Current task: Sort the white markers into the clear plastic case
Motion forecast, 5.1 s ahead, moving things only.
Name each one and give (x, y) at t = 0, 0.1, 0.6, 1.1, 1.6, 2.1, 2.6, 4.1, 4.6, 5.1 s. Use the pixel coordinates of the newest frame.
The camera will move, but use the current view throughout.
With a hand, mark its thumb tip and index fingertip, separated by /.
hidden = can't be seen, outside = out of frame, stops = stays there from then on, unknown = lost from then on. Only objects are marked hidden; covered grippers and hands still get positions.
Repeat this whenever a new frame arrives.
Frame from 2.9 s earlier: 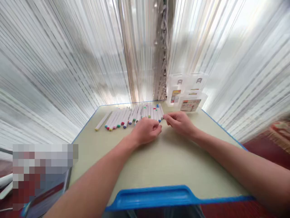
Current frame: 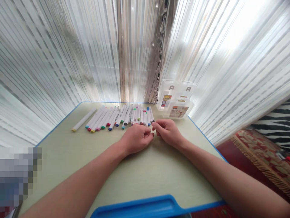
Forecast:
left hand: (152, 136)/(143, 141) (152, 136)/(143, 140) (150, 136)/(144, 141) (152, 137)/(144, 141) (152, 136)/(146, 142) (153, 136)/(148, 143) (152, 136)/(147, 143) (154, 134)/(147, 142) (150, 127)/(143, 135) (148, 126)/(142, 134)
right hand: (153, 125)/(153, 133) (152, 125)/(154, 133) (151, 127)/(156, 136) (151, 126)/(154, 134) (150, 127)/(156, 136) (151, 127)/(157, 136) (150, 128)/(157, 137) (150, 125)/(156, 135) (171, 86)/(170, 85) (164, 91)/(162, 80)

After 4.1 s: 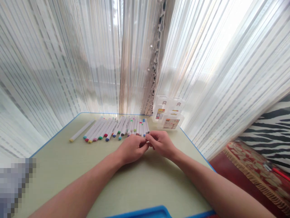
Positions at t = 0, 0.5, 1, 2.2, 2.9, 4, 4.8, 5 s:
clear plastic case with red car label: (160, 110) (160, 110) (158, 107) (148, 143) (149, 144) (149, 144) stops
left hand: (149, 144)/(143, 153) (145, 137)/(139, 145) (144, 137)/(138, 144) (153, 142)/(155, 131) (154, 144)/(156, 134) (153, 142)/(158, 137) (154, 143)/(158, 137) (154, 145)/(158, 139)
right hand: (146, 136)/(151, 145) (164, 101)/(163, 100) (159, 105)/(157, 95) (154, 125)/(155, 116) (154, 128)/(159, 129) (163, 122)/(158, 115) (164, 122)/(156, 120) (165, 121)/(158, 121)

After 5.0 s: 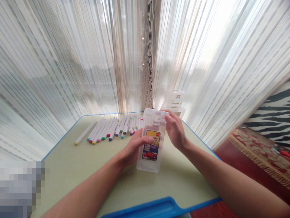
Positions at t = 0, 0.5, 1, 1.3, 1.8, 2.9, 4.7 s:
clear plastic case with red car label: (151, 142) (152, 143) (153, 146) (155, 149) (159, 147) (155, 137) (131, 126)
left hand: (156, 140)/(160, 133) (156, 142)/(160, 133) (158, 148)/(162, 135) (159, 154)/(162, 140) (160, 159)/(165, 136) (156, 136)/(159, 123) (114, 121)/(122, 115)
right hand: (165, 115)/(158, 116) (167, 113)/(161, 117) (177, 106)/(164, 115) (181, 102)/(165, 114) (176, 101)/(163, 111) (163, 110)/(154, 118) (148, 131)/(143, 142)

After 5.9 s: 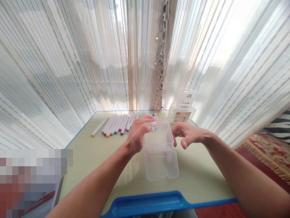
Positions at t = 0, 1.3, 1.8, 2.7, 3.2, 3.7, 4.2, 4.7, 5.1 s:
right hand: (183, 152)/(176, 149) (174, 171)/(170, 158) (174, 172)/(177, 162) (171, 176)/(168, 159) (172, 176)/(171, 161) outside outside/(125, 196) outside/(126, 197) outside/(127, 201)

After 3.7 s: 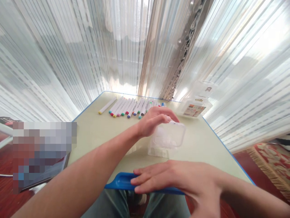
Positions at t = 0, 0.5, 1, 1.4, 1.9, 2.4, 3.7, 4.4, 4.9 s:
left hand: (173, 120)/(180, 126) (171, 119)/(180, 125) (172, 120)/(181, 125) (171, 120)/(180, 124) (170, 118)/(178, 123) (171, 118)/(179, 124) (143, 98)/(146, 100) (145, 108)/(145, 107) (144, 111)/(143, 109)
right hand: outside/(138, 199) outside/(129, 173) outside/(129, 174) outside/(130, 177) outside/(131, 184) outside/(133, 180) (237, 113)/(215, 123) (171, 112)/(170, 111) (171, 113)/(169, 112)

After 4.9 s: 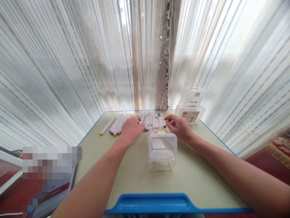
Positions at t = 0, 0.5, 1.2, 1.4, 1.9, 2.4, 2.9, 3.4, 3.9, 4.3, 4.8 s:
white marker: hidden hidden (142, 109) (143, 112) (139, 119) (142, 121) (142, 120) (144, 107) (168, 112) (165, 110) (163, 116)
left hand: (142, 125)/(141, 122) (142, 126)/(141, 122) (136, 116)/(137, 116) (135, 117)/(136, 116) (136, 120)/(137, 120) (141, 125)/(140, 123) (142, 125)/(140, 125) (139, 113)/(140, 110) (156, 116)/(158, 114) (146, 105)/(150, 106) (141, 114)/(144, 115)
right hand: (167, 123)/(165, 122) (167, 124)/(164, 124) (166, 124)/(164, 124) (166, 124)/(164, 125) (165, 125)/(164, 126) (165, 125)/(163, 126) (165, 125)/(163, 127) (165, 120)/(164, 121) (185, 105)/(181, 106) (188, 109)/(183, 114) (190, 110)/(182, 114)

